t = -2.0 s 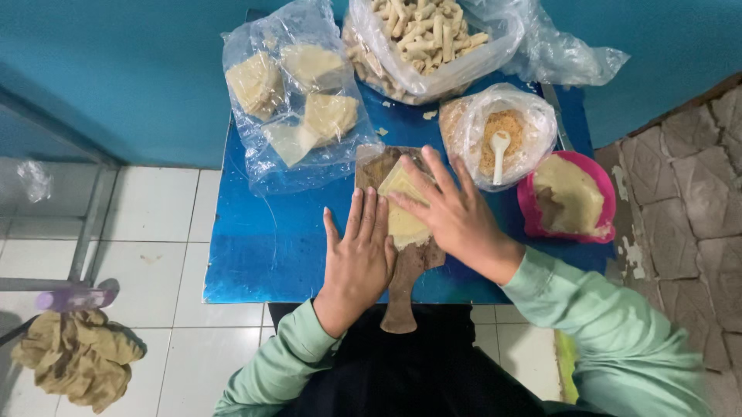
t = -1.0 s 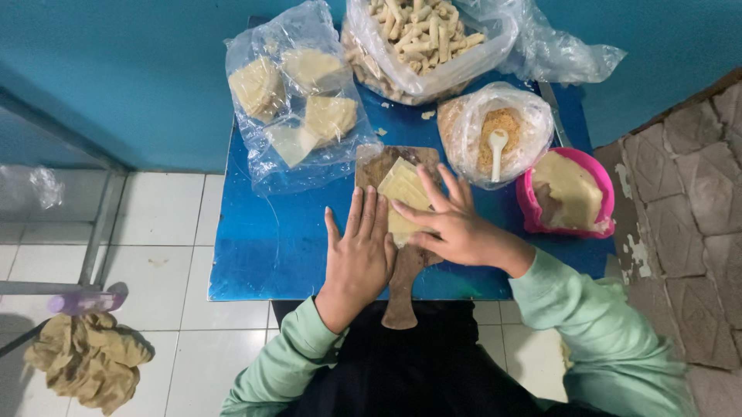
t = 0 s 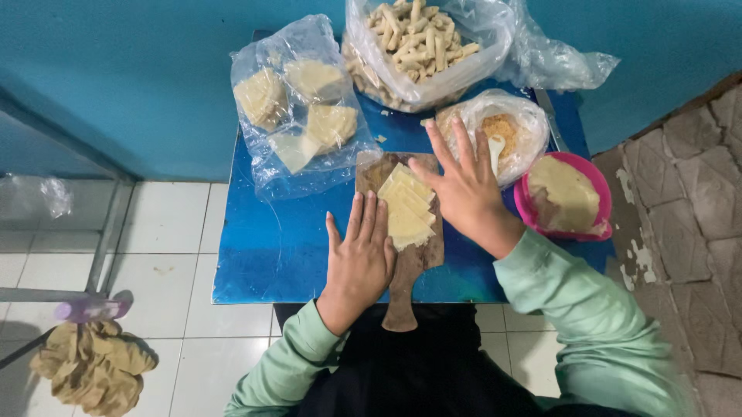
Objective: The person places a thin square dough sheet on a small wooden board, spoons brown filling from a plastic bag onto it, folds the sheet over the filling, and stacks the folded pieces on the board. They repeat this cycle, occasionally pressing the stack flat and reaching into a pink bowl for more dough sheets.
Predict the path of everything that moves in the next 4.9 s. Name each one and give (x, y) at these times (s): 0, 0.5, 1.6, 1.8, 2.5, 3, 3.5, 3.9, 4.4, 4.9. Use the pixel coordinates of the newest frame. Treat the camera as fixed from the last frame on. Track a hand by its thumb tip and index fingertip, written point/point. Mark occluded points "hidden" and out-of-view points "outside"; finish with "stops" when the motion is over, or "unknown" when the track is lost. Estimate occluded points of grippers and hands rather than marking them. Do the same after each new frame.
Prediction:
white plastic spoon: (495, 152) (495, 152) (511, 137) (509, 138) (460, 199) (420, 235) (493, 163) (491, 157) stops
left hand: (388, 240)/(380, 199) (387, 240)/(381, 200) (391, 234)/(383, 193) (389, 235)/(383, 193) (380, 236)/(369, 231) (378, 234)/(372, 232) (398, 229)/(391, 218) (400, 230)/(402, 214) (402, 239)/(408, 226) (398, 241)/(398, 225)
right hand: (443, 184)/(411, 163) (459, 197)/(437, 190) (512, 124)/(509, 121) (520, 119)/(514, 120) (495, 187)/(482, 189) (433, 264)/(428, 252) (493, 181)/(494, 152) (422, 231)/(428, 226) (427, 230)/(425, 216) (418, 223)/(420, 221)

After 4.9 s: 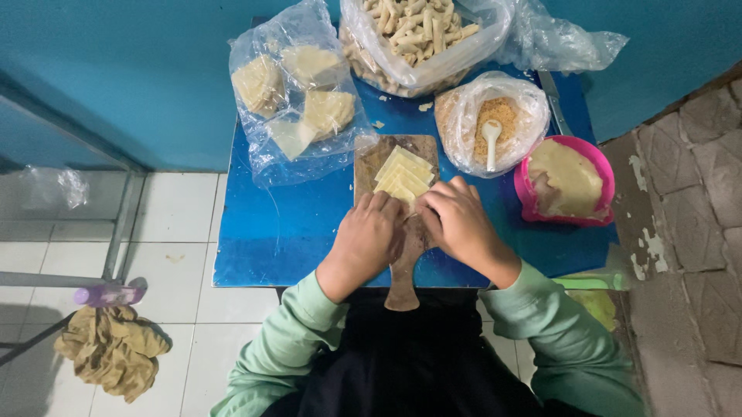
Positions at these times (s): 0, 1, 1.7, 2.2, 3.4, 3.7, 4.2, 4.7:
white plastic spoon: (492, 142) (492, 142) (492, 142) (492, 142) (491, 137) (499, 132) (512, 124) (443, 174)
thin yellow dough sheet: (409, 212) (407, 210) (402, 197) (400, 188) hidden hidden hidden hidden
left hand: (398, 228)/(398, 212) (390, 200)/(386, 201) (387, 206)/(391, 197) (388, 194)/(391, 190) (385, 198)/(382, 185) (384, 196)/(378, 186) (381, 200)/(371, 195) (381, 204)/(374, 194)
right hand: (418, 209)/(420, 208) (409, 201)/(410, 198) (409, 197)/(408, 194) (410, 199)/(403, 188) (497, 168)/(482, 164) (500, 124)/(499, 120) (542, 102)/(527, 103) (478, 162)/(464, 162)

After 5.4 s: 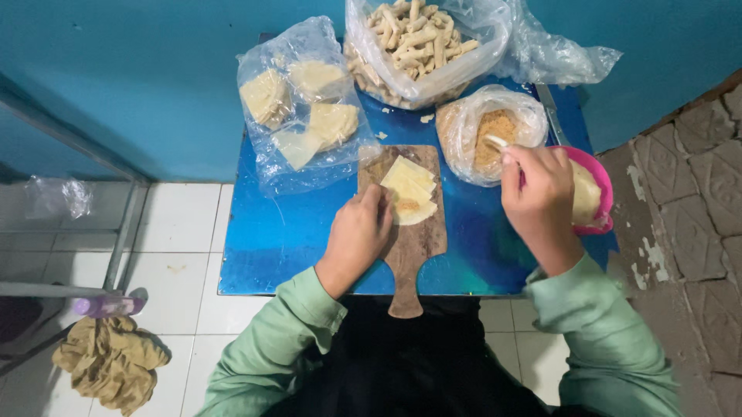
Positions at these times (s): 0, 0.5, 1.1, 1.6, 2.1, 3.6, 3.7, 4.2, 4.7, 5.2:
white plastic spoon: (500, 144) (488, 152) (488, 152) (488, 152) (488, 152) (488, 152) (488, 152) (488, 152) (490, 147) (495, 130)
thin yellow dough sheet: (409, 205) (415, 203) (415, 210) (413, 203) (409, 205) (400, 181) (399, 178) hidden hidden hidden
left hand: (389, 207)/(380, 201) (405, 199)/(408, 184) (401, 217)/(406, 205) (407, 204)/(396, 198) (403, 211)/(399, 202) (396, 196)/(388, 177) (396, 198)/(382, 177) (398, 198)/(385, 180) (399, 193)/(391, 165) (428, 49)/(430, 75)
right hand: (506, 153)/(504, 148) (428, 212)/(434, 205) (425, 224)/(420, 214) (418, 203)/(422, 201) (418, 203)/(418, 201) (419, 193)/(404, 181) (419, 187)/(402, 171) (465, 69)/(462, 46) (490, 179)/(482, 175) (491, 105)/(493, 104)

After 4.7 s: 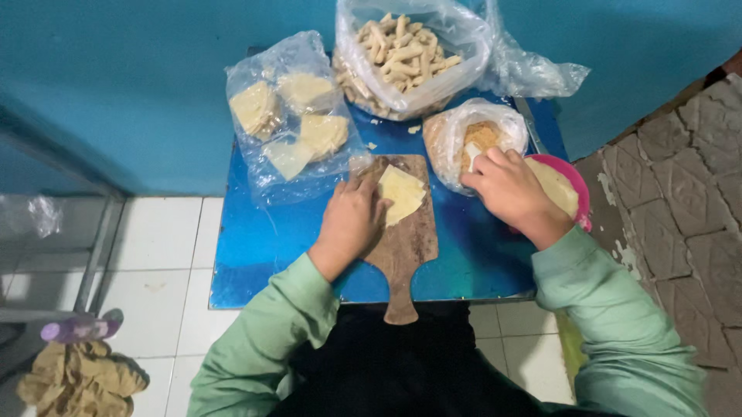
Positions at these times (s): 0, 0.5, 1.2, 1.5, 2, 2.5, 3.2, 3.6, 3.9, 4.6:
white plastic spoon: (474, 156) (480, 139) (503, 143) (443, 181) (419, 194) (510, 156) (469, 168) stops
left hand: (389, 203)/(380, 175) (414, 64)/(416, 88) (406, 172)/(389, 172) (372, 215)/(361, 205) (375, 213)/(365, 204) (385, 207)/(375, 198) (393, 210)/(393, 202) (393, 212)/(396, 203) (397, 217)/(397, 211) (391, 210)/(389, 203)
right hand: (476, 187)/(467, 184) (475, 116)/(477, 116) (537, 121)/(524, 124) (477, 168)/(465, 168) (448, 188)/(439, 188) (546, 151)/(536, 150) (415, 219)/(422, 212) (411, 213)/(414, 202) (413, 220)/(409, 210) (405, 206)/(403, 202)

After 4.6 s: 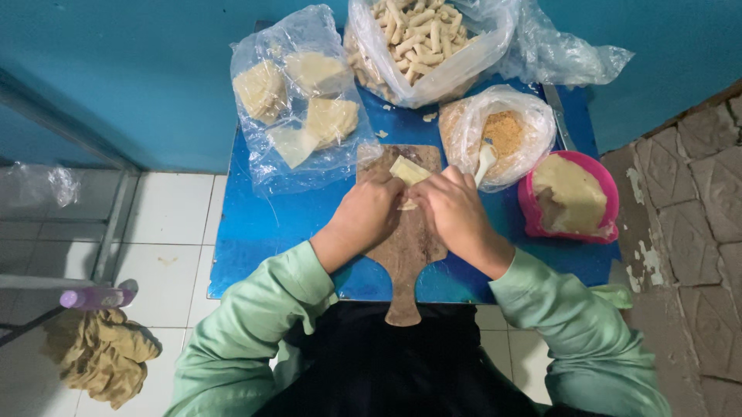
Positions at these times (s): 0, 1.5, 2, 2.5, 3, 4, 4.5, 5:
white plastic spoon: (485, 162) (485, 162) (485, 162) (485, 162) (481, 162) (475, 162) (421, 193) (426, 195)
thin yellow dough sheet: (408, 199) (405, 166) (407, 162) hidden hidden hidden hidden hidden
left hand: (400, 202)/(398, 194) (393, 182)/(397, 176) (397, 182)/(390, 164) (396, 183)/(389, 172) (395, 181)/(388, 173) (388, 198)/(377, 191) (387, 191)/(379, 191) (388, 190)/(381, 182)
right hand: (415, 199)/(412, 194) (418, 179)/(409, 175) (421, 163)/(414, 152) (482, 99)/(480, 97) (492, 155)/(487, 150) (505, 147)/(494, 149) (440, 208)/(426, 198) (449, 213)/(436, 208)

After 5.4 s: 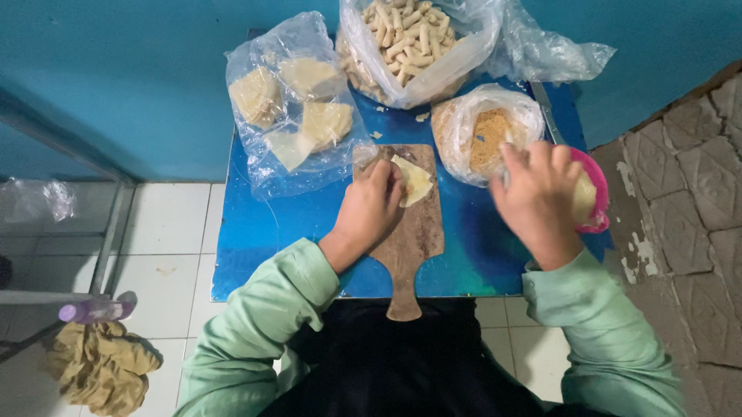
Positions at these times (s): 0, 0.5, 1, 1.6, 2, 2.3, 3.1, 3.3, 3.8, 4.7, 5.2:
white plastic spoon: (510, 151) (492, 163) stops
thin yellow dough sheet: (413, 184) (414, 185) (409, 184) (407, 174) (406, 176) (405, 176) (406, 183) (405, 184) (400, 170) (398, 166) (394, 161)
left hand: (400, 182)/(392, 175) (401, 191)/(398, 180) (397, 194)/(400, 180) (409, 204)/(400, 190) (401, 185)/(395, 180) (398, 187)/(394, 184) (396, 190)/(392, 181) (391, 183)/(389, 184) (391, 189)/(389, 183) (385, 189)/(385, 169) (388, 181)/(374, 175)
right hand: (496, 173)/(501, 149) (426, 189)/(432, 179) (419, 185)/(422, 173) (419, 189)/(416, 185) (411, 183)/(417, 181) (413, 182)/(412, 177) (407, 178)/(408, 176) (402, 178)/(408, 175) (405, 182)/(406, 175) (400, 164)/(399, 160) (399, 154)/(388, 143)

